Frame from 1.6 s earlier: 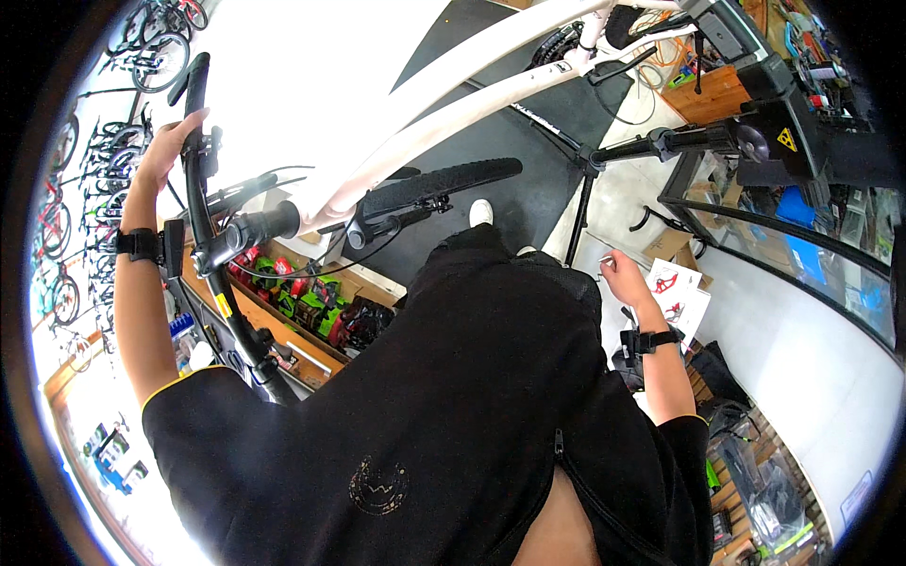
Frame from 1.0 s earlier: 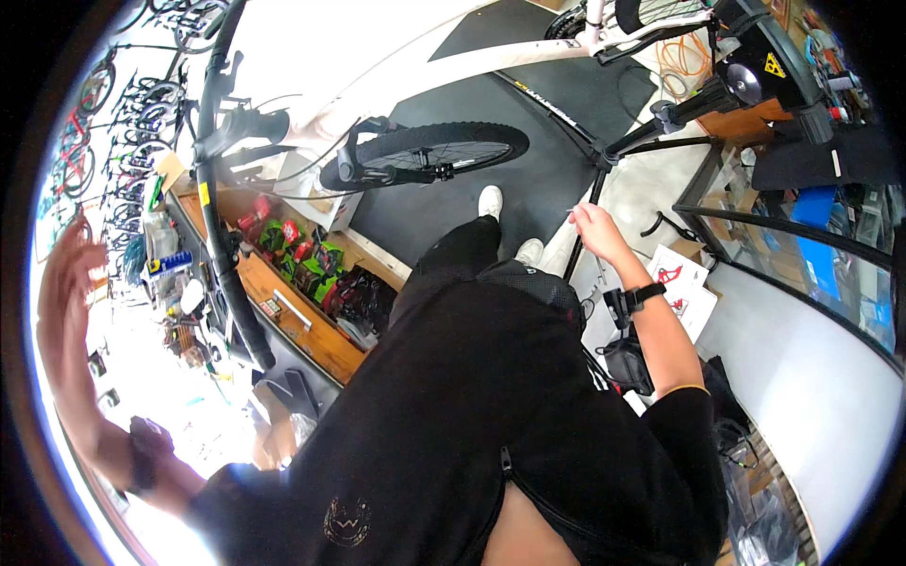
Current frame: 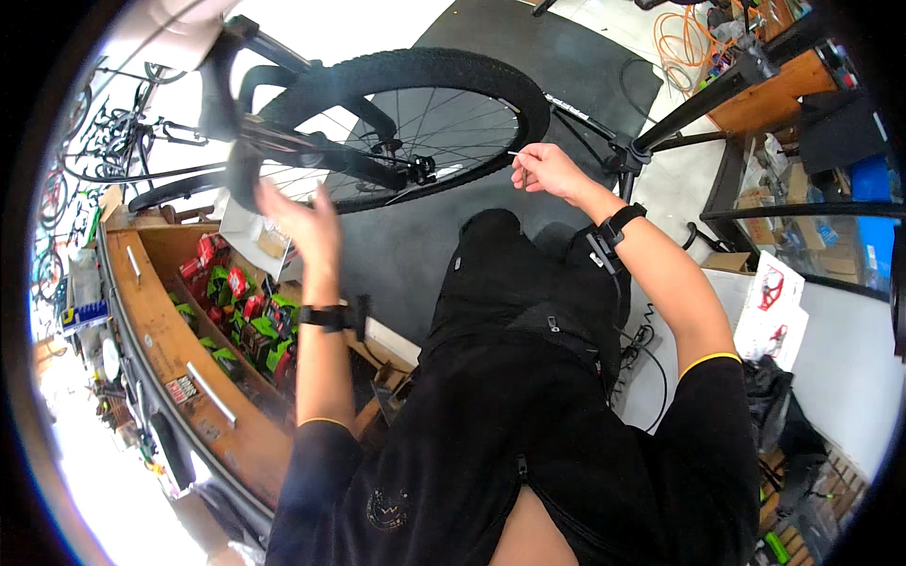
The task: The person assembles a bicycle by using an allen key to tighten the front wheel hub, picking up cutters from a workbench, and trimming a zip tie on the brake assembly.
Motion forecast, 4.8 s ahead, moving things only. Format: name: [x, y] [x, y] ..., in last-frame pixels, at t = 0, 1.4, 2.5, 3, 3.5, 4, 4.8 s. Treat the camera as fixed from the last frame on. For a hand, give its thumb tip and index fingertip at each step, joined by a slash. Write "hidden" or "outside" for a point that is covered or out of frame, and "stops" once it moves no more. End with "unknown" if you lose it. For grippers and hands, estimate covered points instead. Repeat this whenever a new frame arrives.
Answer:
long silver allen key: [512, 158] [474, 197] [465, 217] [463, 225] [461, 231] [465, 230] [488, 213]
pale pink bicycle with black fork and wheels: [333, 156] [353, 183] [361, 171] [350, 174] [350, 174] [343, 175] [341, 169]
left hand: [319, 183]/[268, 178] [415, 181]/[421, 189] [383, 174]/[340, 150] [374, 145]/[358, 155] [373, 143]/[358, 154] [364, 156]/[349, 158] [367, 147]/[367, 157]
right hand: [520, 158]/[517, 170] [439, 180]/[441, 190] [436, 209]/[440, 210] [435, 211]/[443, 213] [435, 213]/[440, 215] [437, 213]/[436, 214] [456, 194]/[450, 195]

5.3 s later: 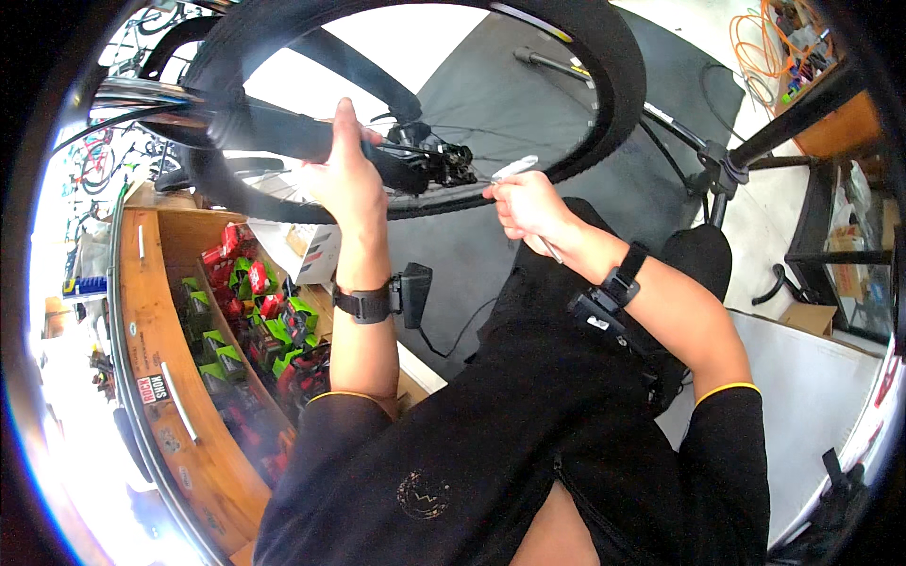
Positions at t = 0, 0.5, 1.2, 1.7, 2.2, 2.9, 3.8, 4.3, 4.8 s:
long silver allen key: [535, 233] [512, 269] [478, 225] [483, 214] [505, 180] [501, 188] [504, 175] stops
pale pink bicycle with black fork and wheels: [304, 139] [364, 161] [377, 157] [375, 160] [360, 171] [353, 174] [356, 174] [355, 176] [347, 176]
left hand: [343, 103]/[345, 118] [339, 106]/[351, 120] [332, 104]/[356, 116] [335, 133]/[329, 130] [439, 173]/[459, 187] [442, 168]/[455, 184] [441, 167]/[453, 178] stops
right hand: [493, 190]/[486, 197] [486, 193]/[479, 203] [476, 220]/[480, 203] [507, 195]/[523, 176] [532, 167]/[544, 160] [550, 173]/[532, 178] [541, 171]/[535, 173] [554, 182]/[549, 182] [487, 202]/[479, 196]

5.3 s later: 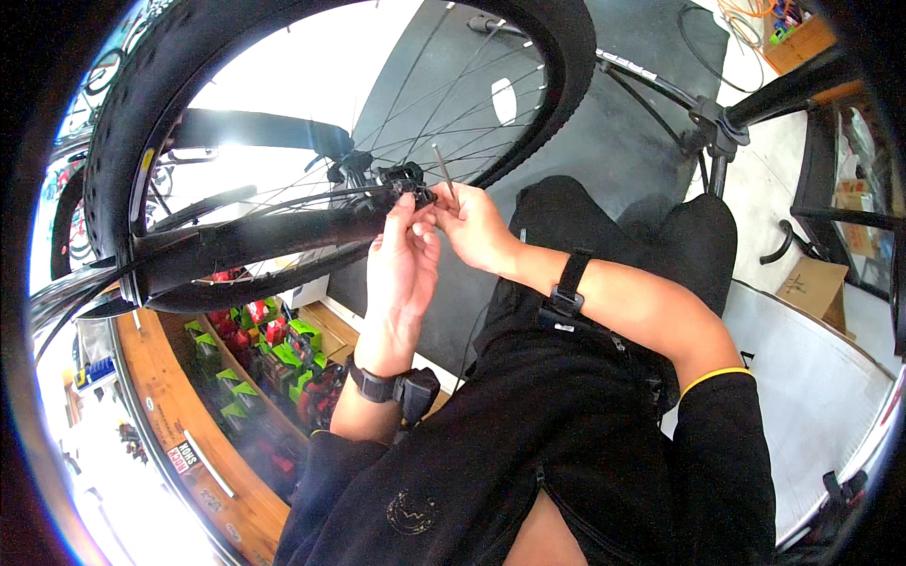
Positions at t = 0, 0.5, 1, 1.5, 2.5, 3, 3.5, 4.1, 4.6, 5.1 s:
long silver allen key: [446, 175] [444, 177] [481, 177] [486, 168] [460, 189] [473, 184] [469, 187] [496, 176] stops
left hand: [403, 199]/[415, 200] [402, 199]/[417, 201] [401, 201]/[411, 202] [400, 200]/[413, 202] [399, 198]/[414, 204] [398, 201]/[418, 207] [428, 215]/[446, 217] unknown
right hand: [428, 209]/[424, 209] [440, 210]/[442, 204] [529, 182]/[518, 171] [527, 177]/[528, 169] [500, 183]/[505, 177] [492, 187]/[520, 173] [480, 166]/[521, 178] [528, 150]/[536, 175] [518, 152]/[536, 170] [512, 147]/[506, 152]

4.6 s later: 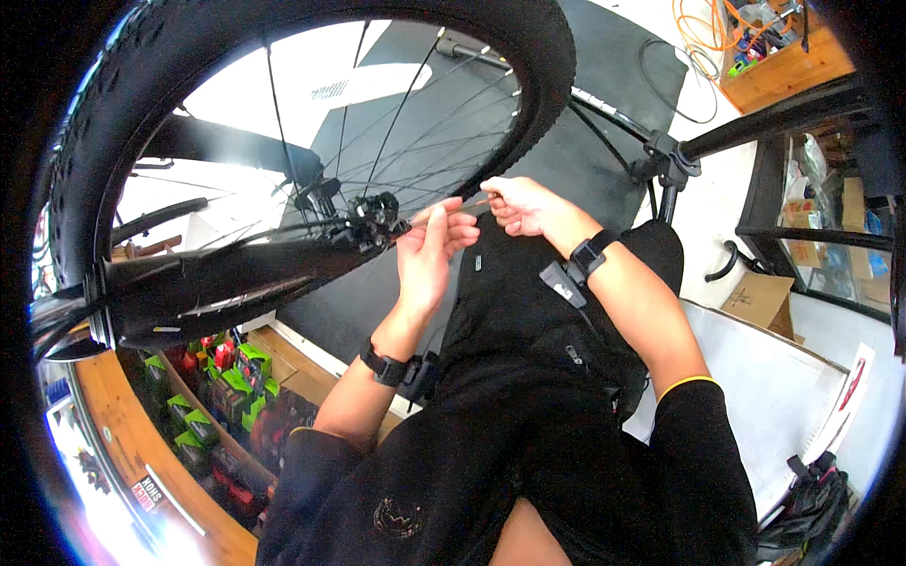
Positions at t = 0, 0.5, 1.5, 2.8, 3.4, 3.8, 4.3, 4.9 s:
long silver allen key: [467, 205] [464, 205] [432, 271] [423, 258] [415, 266] [423, 265] [442, 283] [488, 287]
pale pink bicycle with black fork and wheels: [276, 266] [276, 266] [220, 248] [259, 241] stops
left hand: [439, 208]/[460, 200] [444, 243]/[467, 236] [230, 220]/[221, 213] [280, 225]/[271, 213] [275, 222]/[279, 209] [276, 221]/[282, 211] [282, 219]/[283, 213] [283, 214]/[284, 220]
right hand: [482, 181]/[500, 200] [481, 178]/[475, 182] [418, 224]/[418, 240] [420, 217]/[409, 223] [420, 219]/[406, 228] [424, 219]/[408, 223] [419, 221]/[414, 238] [452, 267]/[449, 234]

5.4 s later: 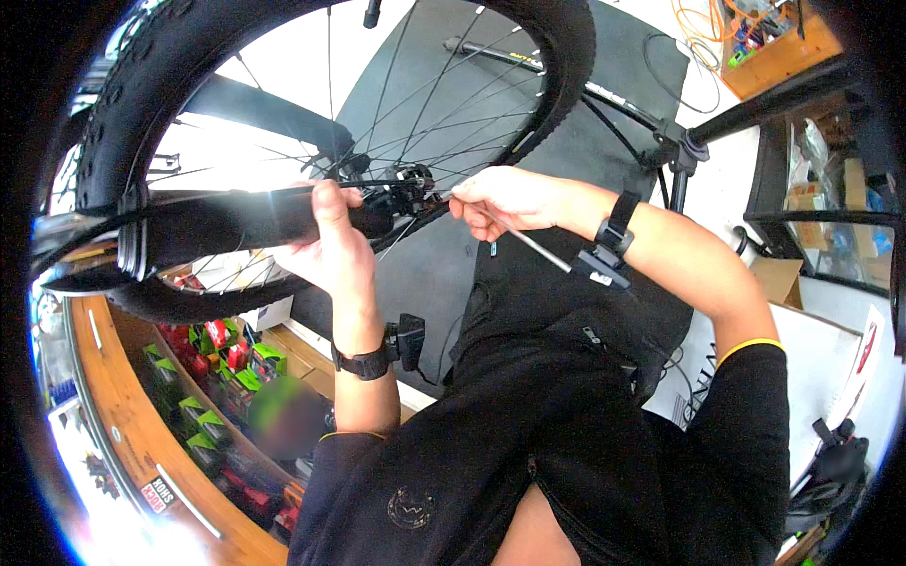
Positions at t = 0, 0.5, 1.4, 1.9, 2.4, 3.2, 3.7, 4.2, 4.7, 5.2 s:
long silver allen key: [518, 235] [438, 232] [459, 249] [485, 278] [494, 245] [468, 206] [467, 211] [463, 212] [517, 204] [523, 250]
pale pink bicycle with black fork and wheels: [290, 214] [287, 216] [278, 215] [255, 221] [246, 215] [265, 214] [251, 211] [244, 215] [250, 220] [250, 220]
left hand: [320, 182]/[319, 191] [307, 184]/[311, 186] [313, 181]/[313, 185] [288, 167]/[276, 176] [295, 167]/[276, 171] [347, 219]/[279, 216] [280, 174]/[289, 174] [278, 177]/[283, 177] [310, 224]/[261, 237] [283, 292]/[288, 286]
right hand: [454, 197]/[458, 219] [446, 197]/[435, 207] [444, 190]/[440, 212] [449, 239]/[461, 215] [457, 205]/[464, 215] [427, 152]/[423, 155] [427, 157]/[439, 169] [427, 160]/[448, 173] [458, 155]/[469, 158] [439, 217]/[444, 216]

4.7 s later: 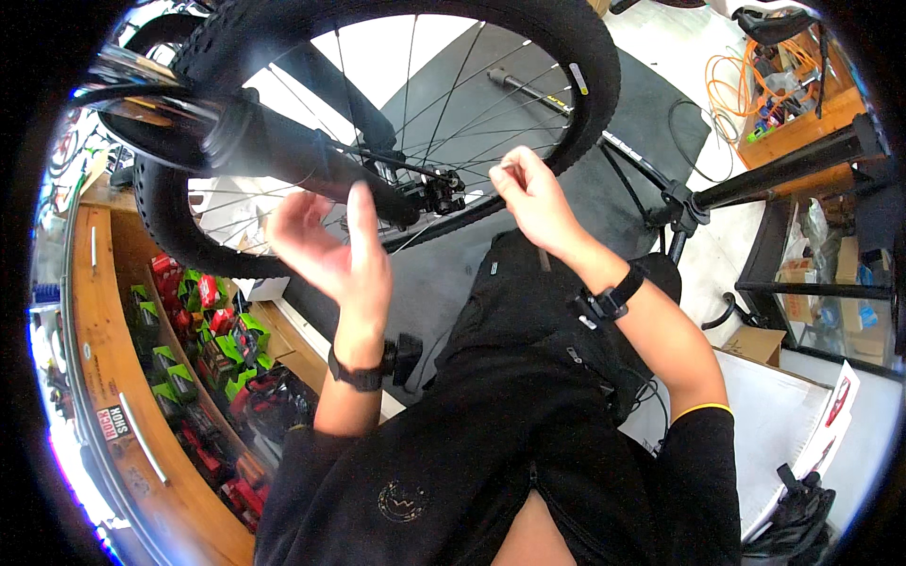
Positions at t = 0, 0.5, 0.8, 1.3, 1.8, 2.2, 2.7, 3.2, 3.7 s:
long silver allen key: [531, 226] [527, 271] [551, 272] [589, 276] hidden hidden hidden hidden hidden
pale pink bicycle with black fork and wheels: [323, 167] [323, 167] [323, 167] [328, 148] hidden hidden hidden hidden hidden
left hand: [354, 192]/[308, 191] [306, 251]/[310, 248] [124, 274]/[118, 265] [235, 273]/[221, 265] [406, 333]/[396, 316] [376, 386]/[369, 371] [89, 429]/[96, 422] unknown
right hand: [489, 173]/[497, 177] [459, 224]/[462, 225] [503, 213]/[507, 212] [541, 230]/[541, 229] [568, 226]/[565, 229] [528, 211]/[528, 227] [809, 191]/[803, 214] unknown

